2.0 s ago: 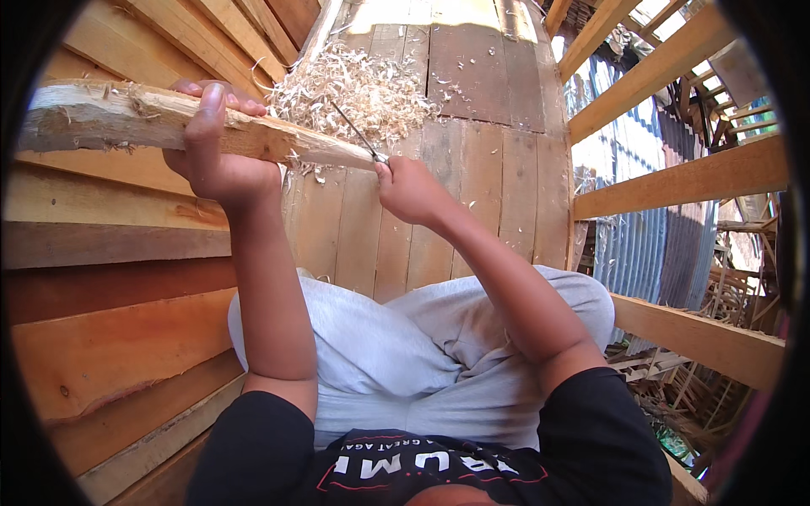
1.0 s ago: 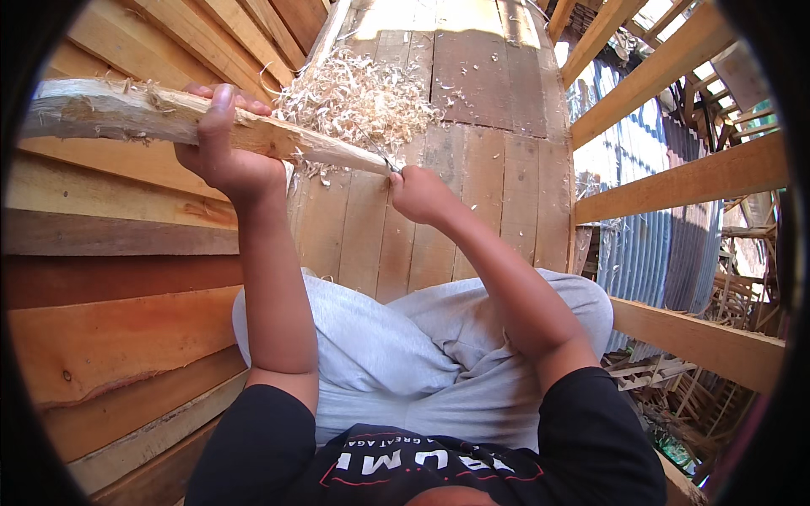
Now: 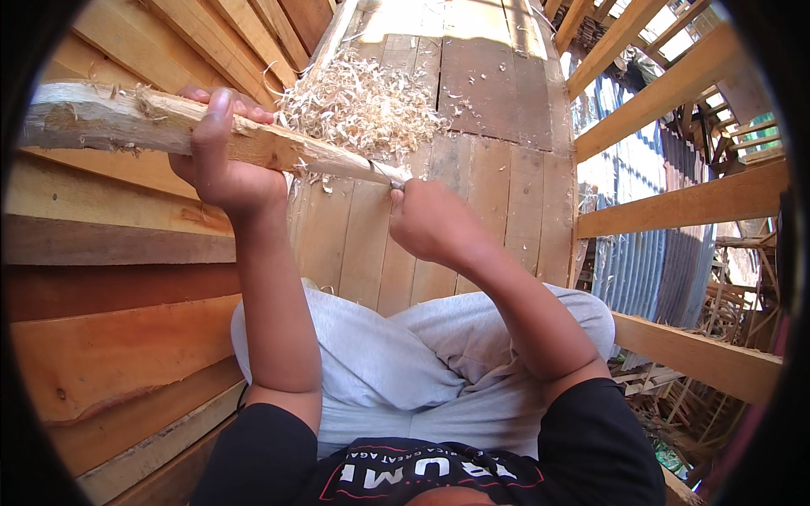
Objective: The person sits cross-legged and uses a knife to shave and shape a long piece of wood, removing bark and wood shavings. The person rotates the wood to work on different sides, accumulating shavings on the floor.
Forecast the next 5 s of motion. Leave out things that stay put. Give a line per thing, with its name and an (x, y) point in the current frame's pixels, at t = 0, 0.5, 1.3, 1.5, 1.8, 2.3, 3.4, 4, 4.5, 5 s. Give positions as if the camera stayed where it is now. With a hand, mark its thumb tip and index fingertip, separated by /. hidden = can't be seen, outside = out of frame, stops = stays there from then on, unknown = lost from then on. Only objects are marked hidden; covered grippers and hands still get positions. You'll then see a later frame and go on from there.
long carved wooden stick: (187, 126) (199, 118) (166, 142) (158, 148) (151, 165) (148, 197) (126, 222) stops
knife with dark handle: (376, 170) (422, 171) (411, 172) (426, 181) (440, 169) (474, 150) (445, 133) (460, 213) (455, 187) (482, 158)
left hand: (219, 103)/(209, 92) (237, 95)/(226, 84) (200, 120)/(191, 104) (193, 127)/(185, 108) (190, 144)/(181, 117) (183, 172)/(168, 143) (99, 221)/(89, 192) (99, 219)/(87, 189) (99, 214)/(90, 185) unknown
right hand: (405, 203)/(414, 211) (429, 180)/(439, 189) (414, 170)/(433, 196) (421, 167)/(438, 192) (437, 154)/(450, 179) (474, 134)/(490, 160) (475, 147)/(471, 133) (486, 198)/(483, 186) (480, 188)/(477, 175) (511, 182)/(511, 168)

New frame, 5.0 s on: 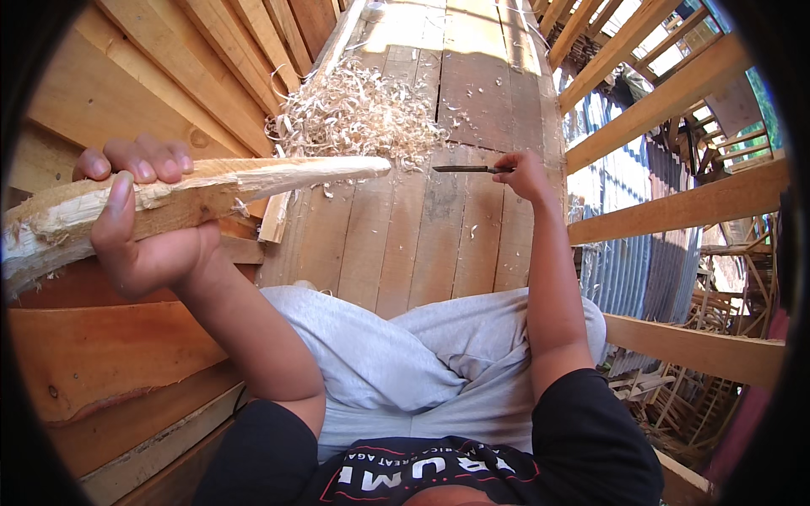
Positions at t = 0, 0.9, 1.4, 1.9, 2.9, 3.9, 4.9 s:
long carved wooden stick: (145, 208) (147, 206) (151, 202) (163, 199) (162, 197) (172, 195) (146, 34)
knife with dark handle: (473, 168) (449, 215) (421, 223) (438, 182) (445, 205) (423, 212) (426, 210)
right hand: (501, 191)/(500, 178) (472, 209)/(469, 196) (446, 214)/(440, 203) (458, 199)/(455, 185) (469, 206)/(466, 193) (442, 201)/(442, 191) (443, 210)/(452, 209)

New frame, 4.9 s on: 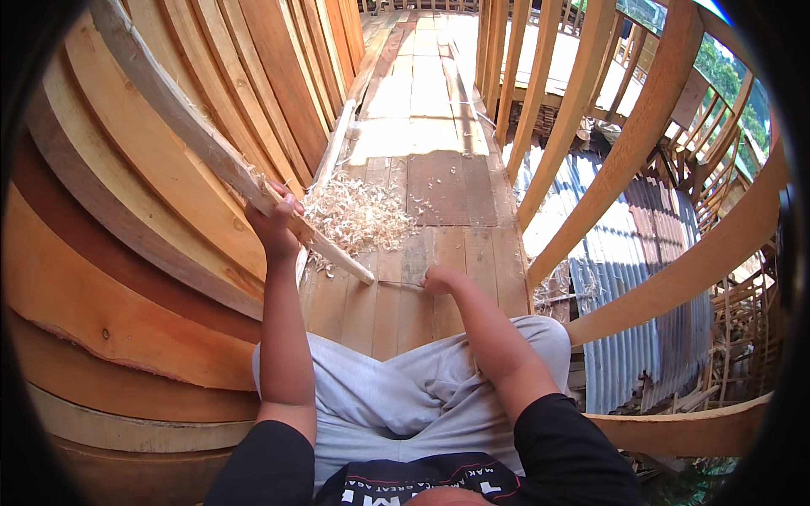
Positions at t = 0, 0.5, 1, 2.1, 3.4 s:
long carved wooden stick: (218, 154) (172, 211) (160, 241) (197, 263) (211, 203)
knife with dark handle: (408, 286) (415, 291) (415, 291) (387, 252) (376, 267)
left hand: (287, 197)/(280, 191) (271, 242)/(259, 237) (251, 256)/(238, 250) (263, 260)/(247, 249) (289, 222)/(277, 214)
right hand: (421, 283)/(430, 283) (425, 290)/(437, 291) (424, 291)/(436, 296) (395, 268)/(393, 280) (377, 276)/(377, 287)

